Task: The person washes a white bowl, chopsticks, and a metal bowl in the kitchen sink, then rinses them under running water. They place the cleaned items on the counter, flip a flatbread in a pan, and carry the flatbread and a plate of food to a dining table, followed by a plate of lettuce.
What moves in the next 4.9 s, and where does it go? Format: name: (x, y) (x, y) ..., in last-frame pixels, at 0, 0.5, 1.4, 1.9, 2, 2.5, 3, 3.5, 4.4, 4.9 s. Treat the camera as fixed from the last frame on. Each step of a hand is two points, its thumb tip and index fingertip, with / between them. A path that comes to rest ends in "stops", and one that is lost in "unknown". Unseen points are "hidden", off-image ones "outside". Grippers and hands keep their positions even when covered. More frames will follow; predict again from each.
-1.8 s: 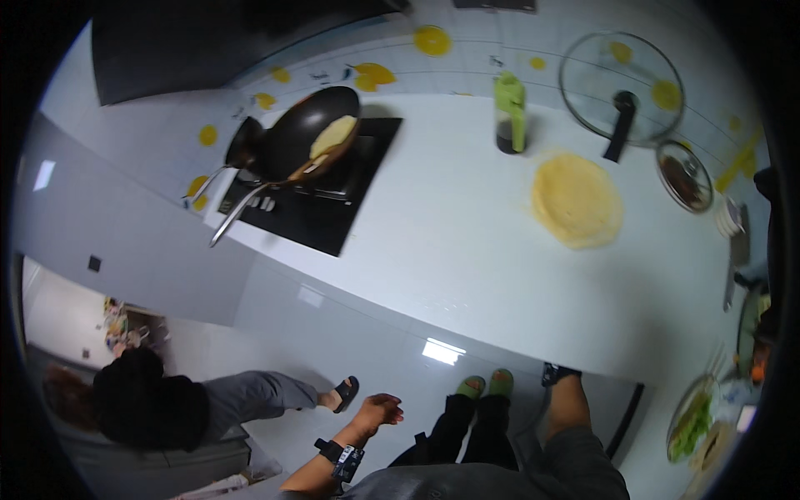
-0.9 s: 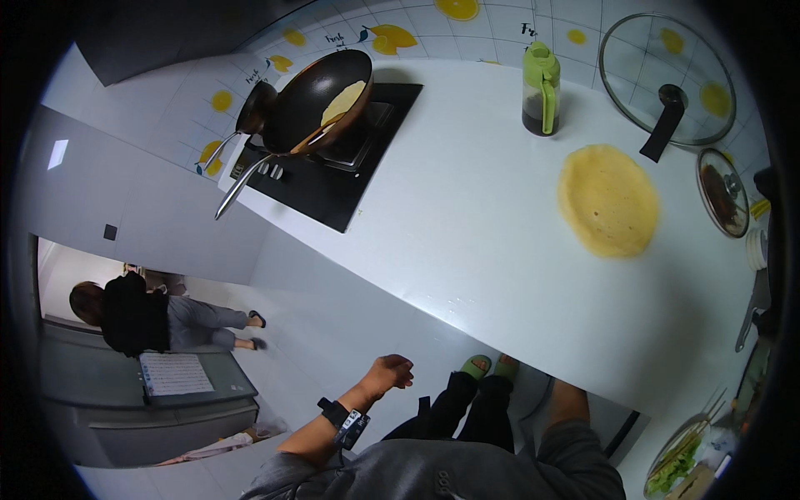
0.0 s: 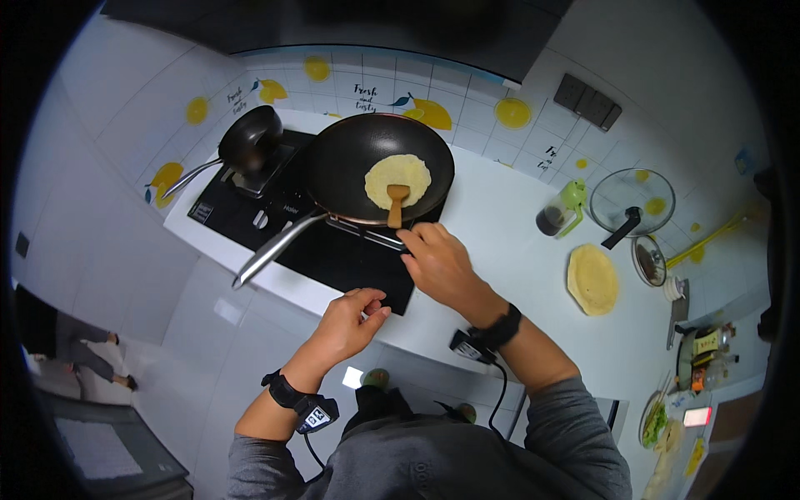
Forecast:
thin flatbread: (398, 180) (396, 179) (384, 209) (374, 211) (374, 199) (545, 252) (590, 280) stops
wooden spatula: (396, 206) (410, 184) (442, 175) (476, 196) (497, 221) (587, 355) (632, 355) (596, 285) stops
left hand: (388, 312)/(385, 299) (363, 286)/(361, 276) (373, 237)/(365, 226) (362, 199)/(359, 199) (374, 183)/(368, 184) (577, 227)/(572, 227) (574, 259)/(571, 261) (498, 345)/(495, 348) (327, 327)/(334, 329) (346, 321)/(353, 327)
right hand: (416, 259)/(411, 240) (437, 199)/(433, 193) (471, 187)/(463, 184) (511, 223)/(502, 214) (533, 253)/(526, 242) (598, 387)/(597, 376) (638, 386)/(637, 377) (595, 321)/(600, 302) (429, 278)/(426, 268) (421, 313)/(420, 311)

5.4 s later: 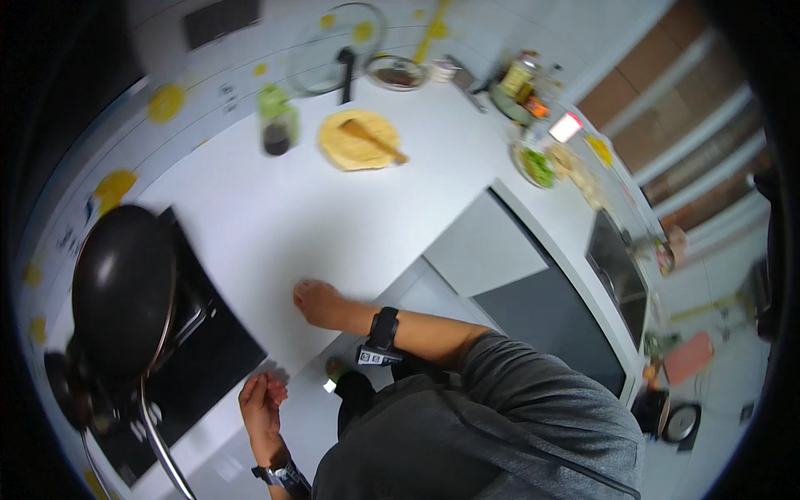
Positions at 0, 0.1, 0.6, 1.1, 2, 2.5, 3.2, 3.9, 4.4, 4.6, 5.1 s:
pair of wooden chopsticks: (520, 155) (520, 155) (520, 155) (520, 155) (520, 155) (519, 150) (366, 177) (365, 204) (351, 195) (348, 195) (352, 185)
small glass lid with metal knob: (396, 72) (396, 72) (396, 72) (396, 72) (396, 72) (396, 72) (398, 72) (424, 68) (461, 125) (459, 125) (460, 113)
left hand: (260, 375)/(269, 375) (259, 361)/(268, 363) (281, 302)/(289, 305) (447, 268)/(453, 271) (435, 224)/(443, 227) (413, 184)/(417, 187) (385, 168)/(387, 173) (381, 189)/(388, 193) (377, 174)/(381, 178) (377, 172)/(382, 177) (374, 152)/(384, 154)
right hand: (303, 306)/(302, 303) (315, 295)/(316, 295) (526, 249)/(522, 249) (627, 273)/(629, 271) (541, 185)/(541, 185) (529, 173)/(530, 176) (407, 69)/(408, 63) (429, 63)/(431, 60) (462, 122)/(463, 117) (459, 122)/(460, 116) (444, 111)/(445, 104)

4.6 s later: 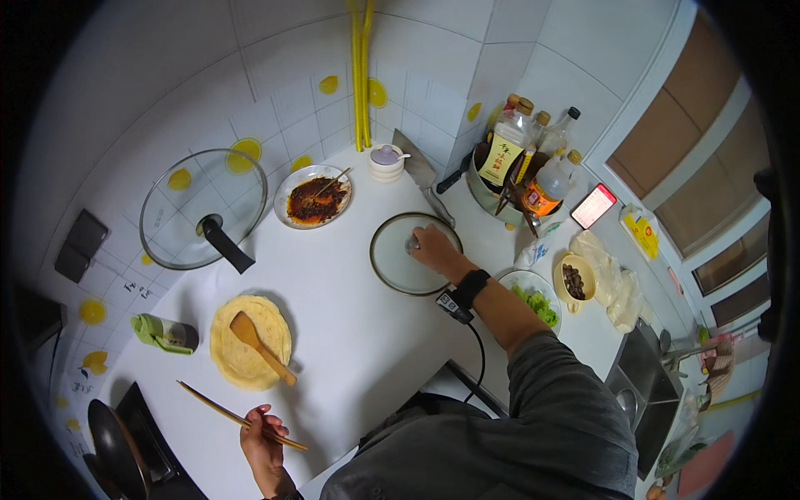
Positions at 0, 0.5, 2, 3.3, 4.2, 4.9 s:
wooden spatula: (260, 346) (260, 346) (298, 325) hidden (263, 360) (263, 360)
pair of wooden chopsticks: (240, 419) (242, 405) (339, 312) (264, 330) stops
oil bottle with green top: (164, 334) (164, 334) (164, 334) (160, 337) (360, 301) (612, 208)
left hand: (251, 411)/(264, 408) (239, 397)/(259, 384) (322, 368)/(333, 369) (241, 458)/(247, 457) (252, 411)/(258, 414) (315, 392)/(320, 397)
right hand: (413, 249)/(417, 237) (370, 261)/(372, 246) (363, 350)/(362, 351) (170, 346)/(177, 342) (397, 281)/(397, 294) (608, 207)/(604, 213)

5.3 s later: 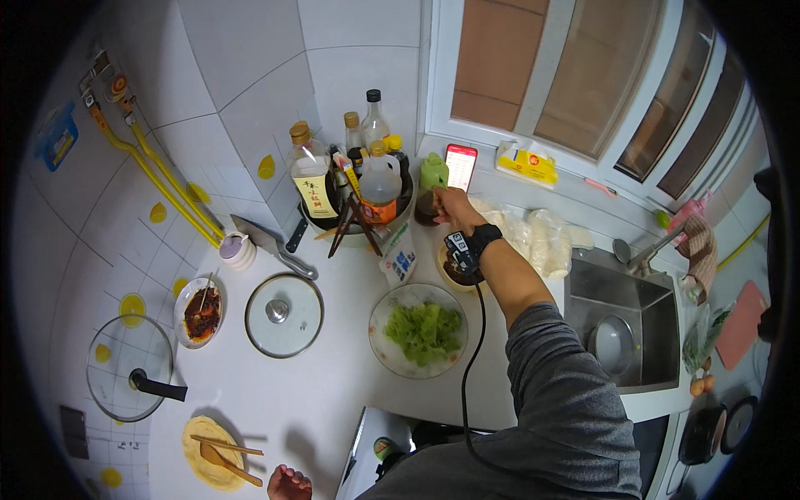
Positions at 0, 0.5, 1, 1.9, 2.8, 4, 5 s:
wooden spatula: (229, 465) (229, 465) (229, 465) (229, 465) (229, 465) (220, 483) hidden
left hand: (277, 471)/(284, 471) (281, 473)/(287, 474) (284, 497)/outside outside outside (260, 494)/(267, 488) outside
right hand: (434, 189)/(435, 198) (431, 189)/(432, 190) (465, 170)/(463, 174) outside outside (276, 434)/(278, 431) unknown

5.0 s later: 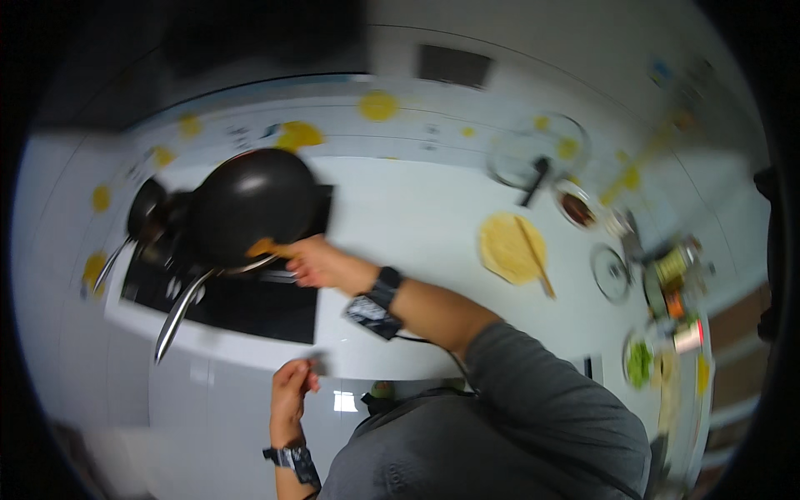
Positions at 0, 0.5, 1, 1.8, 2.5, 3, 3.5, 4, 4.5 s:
thin flatbread: (512, 246) (512, 246) (512, 246) (508, 247) (497, 274) (473, 294) (432, 296) (421, 296) (405, 323)
wooden spatula: (275, 249) (293, 244) hidden hidden hidden hidden hidden hidden hidden
plate of stacked flatbreads: (512, 247) (512, 247) (512, 247) (508, 248) (497, 275) (473, 295) (432, 297) (420, 297) (404, 325)
pair of wooden chopsticks: (535, 256) (535, 256) (524, 257) (525, 221) (516, 234) (496, 231) (546, 269) (536, 277) (536, 283)
left hand: (304, 363)/(312, 363) (352, 331)/(361, 337) (438, 306)/(445, 311) (471, 236)/(469, 244) (443, 261)/(455, 265) (417, 312)/(430, 303) (400, 323)/(406, 309) (385, 331)/(391, 321) (391, 371)/(390, 357)
right hand: (280, 246)/(290, 256) (361, 266)/(356, 270) (533, 289)/(537, 286) (539, 252)/(531, 254) (531, 267)/(525, 269) (521, 274)/(517, 279) (553, 303)/(546, 305) (568, 294)/(567, 299) (577, 226)/(569, 227)

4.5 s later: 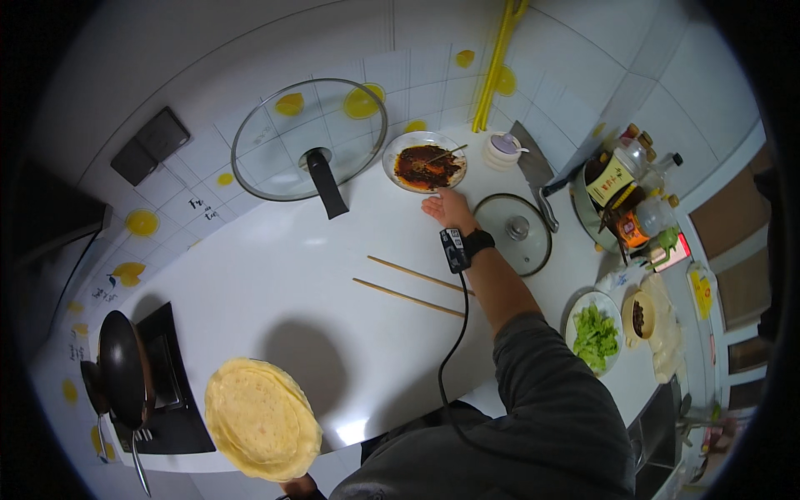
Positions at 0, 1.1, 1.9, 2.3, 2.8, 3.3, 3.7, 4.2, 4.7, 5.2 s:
thin flatbread: (261, 419) (287, 498) outside outside outside hidden hidden hidden hidden hidden
plate of stacked flatbreads: (261, 420) (289, 499) outside outside outside hidden hidden hidden hidden hidden
white plate of chili sauce: (425, 164) (380, 371) outside outside hidden hidden hidden hidden hidden hidden
left hand: (266, 464)/(268, 447) outside/(278, 496) outside outside outside unknown
right hand: (440, 190)/(434, 193) (443, 373)/(425, 359) outside outside unknown

